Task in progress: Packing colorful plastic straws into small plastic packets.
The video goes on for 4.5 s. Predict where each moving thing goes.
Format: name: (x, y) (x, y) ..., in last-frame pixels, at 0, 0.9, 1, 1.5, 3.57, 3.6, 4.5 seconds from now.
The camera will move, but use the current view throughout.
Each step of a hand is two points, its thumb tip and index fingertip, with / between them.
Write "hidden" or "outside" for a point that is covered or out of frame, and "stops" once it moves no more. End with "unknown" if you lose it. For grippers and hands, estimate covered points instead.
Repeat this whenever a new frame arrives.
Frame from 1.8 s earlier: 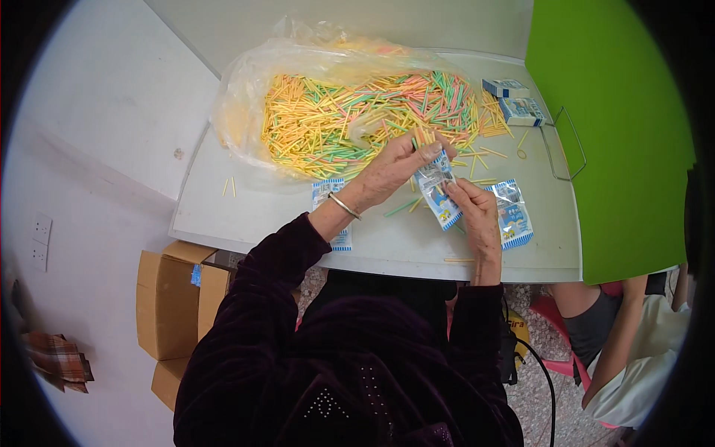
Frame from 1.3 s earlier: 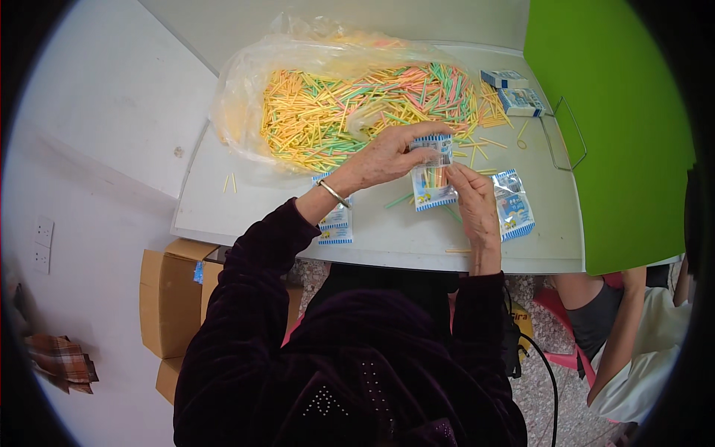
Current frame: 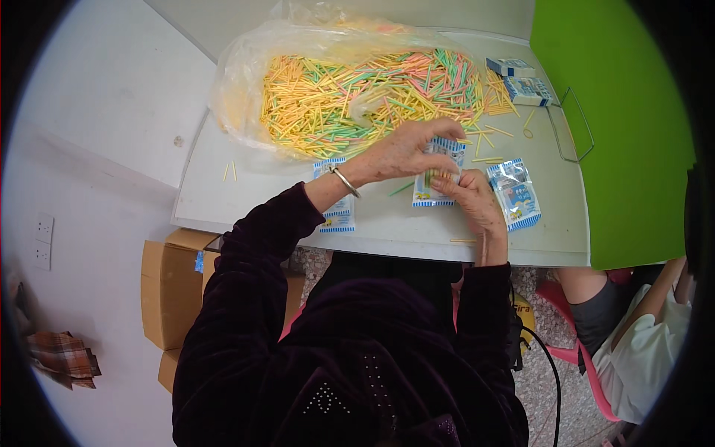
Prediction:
blue and white plastic packet: (438, 173) (436, 173) (438, 173) (438, 174) (324, 180) stops
blue and white plastic packet: (515, 194) (515, 194) (515, 194) (515, 194) (473, 171) (476, 171) (529, 156)
bunch of colorful straws: (439, 177) (438, 177) (439, 178) (439, 178) hidden hidden (320, 192)
left hand: (451, 166)/(459, 136) (452, 163)/(459, 139) (451, 163)/(459, 139) (450, 161)/(456, 135) (469, 153)/(467, 150) (471, 154)/(468, 151) (479, 210)/(483, 185)
right hand: (433, 183)/(430, 187) (433, 187)/(429, 188) (432, 186)/(428, 187) (438, 184)/(431, 185) (486, 174)/(486, 176) (488, 174)/(488, 177) (537, 167)/(530, 177)

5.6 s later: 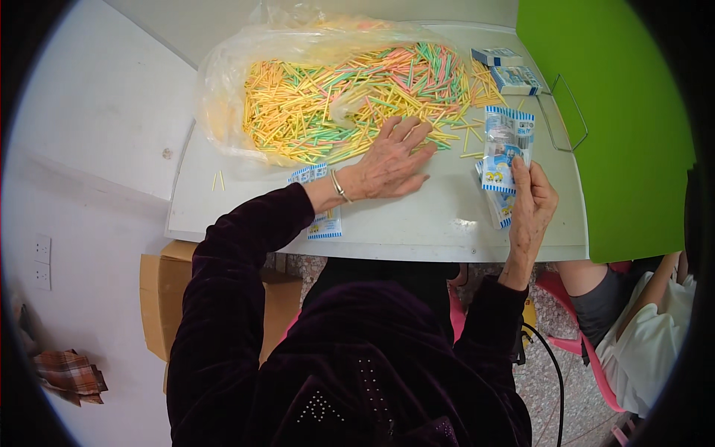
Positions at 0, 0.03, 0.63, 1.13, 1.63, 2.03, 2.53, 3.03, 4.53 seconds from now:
blue and white plastic packet: (507, 150) (510, 150) (507, 153) (504, 145) (464, 102) (463, 104) (462, 103) (458, 109) (440, 153)
bunch of colorful straws: hidden hidden hidden (408, 79) (422, 106) (425, 110) (424, 112) (409, 99) (425, 108)
loose green and yellow straws: (409, 151) (410, 147) (381, 175) stops
left hand: (421, 179)/(432, 148) (422, 174)/(434, 145) (433, 113)/(440, 96) (427, 105)/(428, 93) (423, 85)/(436, 90) (439, 106)/(439, 99) (442, 105)/(446, 102) (401, 70)/(409, 77) (437, 88)/(459, 109)
right hand: (517, 161)/(509, 174) (519, 162)/(511, 175) (518, 164)/(514, 184) (511, 155)/(503, 171) (464, 112)/(455, 106) (460, 109)/(450, 101) (459, 111)/(451, 103) (466, 119)/(462, 113) (452, 159)/(440, 159)

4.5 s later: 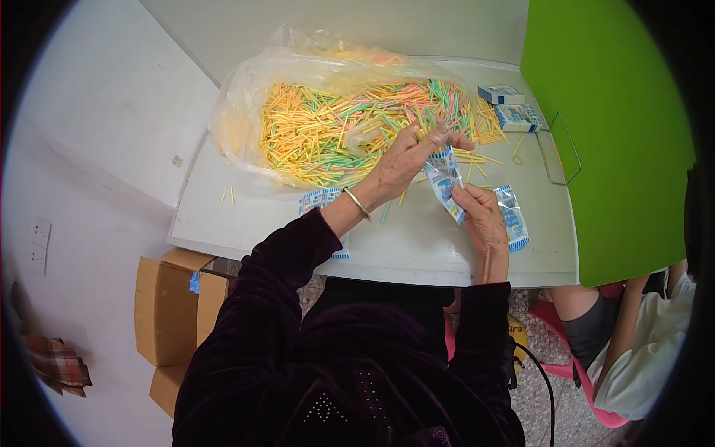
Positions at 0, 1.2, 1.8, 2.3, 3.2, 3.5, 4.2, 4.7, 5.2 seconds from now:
blue and white plastic packet: (446, 184) (438, 180) (431, 191) (434, 192) (441, 194) (443, 200) (434, 202) (309, 218) (307, 217)
bunch of colorful straws: (436, 143) (439, 185) (431, 197) (435, 197) (442, 201) (444, 205) (436, 207) (309, 224) hidden
left hand: (448, 125)/(465, 145) (434, 134)/(446, 142) (436, 174)/(441, 152) (440, 178)/(444, 151) (447, 195)/(455, 161) (450, 200)/(462, 166) (441, 197)/(445, 168) (314, 207)/(319, 188) (422, 194)/(425, 164)
right hand: (455, 190)/(444, 190) (451, 184)/(441, 179) (437, 198)/(430, 189) (436, 203)/(430, 195) (438, 207)/(432, 198) (436, 211)/(432, 205) (435, 215)/(428, 211) (504, 217)/(525, 207) (510, 204)/(520, 196)

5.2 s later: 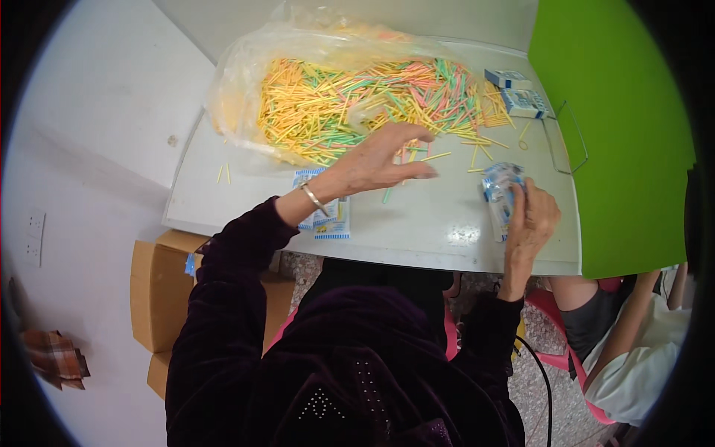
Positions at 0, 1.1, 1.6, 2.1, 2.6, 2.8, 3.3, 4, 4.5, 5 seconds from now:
blue and white plastic packet: (504, 197) (438, 195) (430, 194) (424, 199) (424, 199) (420, 197) (428, 190) (477, 137) (470, 133) (450, 170)
bunch of orange and yellow straws: hidden hidden hidden hidden hidden (400, 58) (416, 53) (438, 117) (424, 110) (430, 99)
left hand: (429, 174)/(432, 144) (437, 175)/(430, 175) (428, 89)/(420, 81) (435, 84)/(424, 70) (426, 75)/(411, 70) (419, 74)/(408, 68) (415, 62)/(412, 55) (454, 120)/(454, 120) (425, 92)/(439, 102) (429, 72)/(449, 93)
right hand: (517, 190)/(528, 183) (447, 190)/(447, 193) (442, 191)/(446, 201) (438, 195)/(443, 199) (438, 194)/(443, 199) (436, 192)/(442, 198) (440, 188)/(444, 198) (471, 137)/(464, 128) (482, 138)/(476, 131) (458, 166)/(448, 174)

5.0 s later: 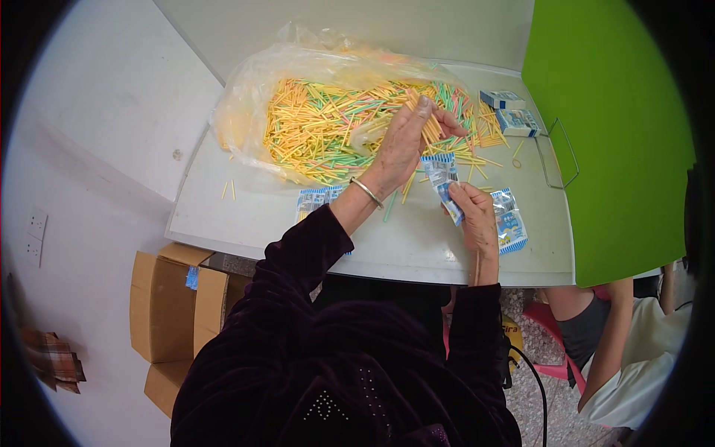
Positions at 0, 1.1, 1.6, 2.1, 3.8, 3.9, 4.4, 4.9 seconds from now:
blue and white plastic packet: (446, 189) (439, 190) (440, 195) (451, 186) (435, 199) stops
bunch of orange and yellow straws: (427, 123) (439, 194) (439, 200) (450, 193) (435, 203) (435, 203) (433, 208) (433, 210)
left hand: (426, 98)/(444, 117) (441, 171)/(451, 150) (451, 188)/(459, 165) (427, 168)/(428, 159) (438, 149)/(443, 130) (439, 152)/(443, 134) (435, 157)/(433, 146) (429, 153)/(426, 143)
right hand: (453, 185)/(444, 193) (452, 186)/(441, 179) (438, 204)/(431, 201) (449, 197)/(440, 196) (442, 203)/(431, 203) stops

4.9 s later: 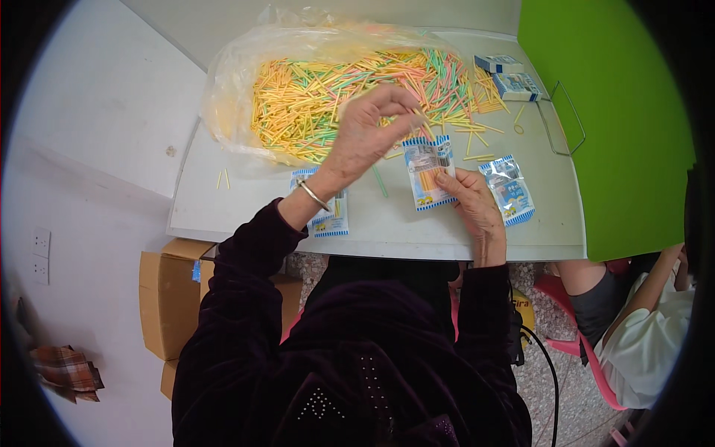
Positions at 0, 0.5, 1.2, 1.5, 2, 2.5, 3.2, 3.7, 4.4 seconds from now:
blue and white plastic packet: (430, 174) (431, 178) (300, 191) (294, 183) stops
blue and white plastic packet: (508, 191) (508, 191) (508, 191) (502, 187) (503, 168) (475, 160) (441, 172) (428, 171) (410, 175)
bunch of orange and yellow straws: (431, 181) (431, 184) (309, 195) hidden hidden hidden hidden hidden (309, 197)
left hand: (418, 120)/(414, 110) (440, 163)/(449, 146) (309, 178)/(309, 161) (356, 175)/(359, 149) (478, 152)/(477, 129) (438, 154)/(434, 143) (446, 150)/(446, 136) (428, 152)/(428, 146) (282, 106)/(289, 87)

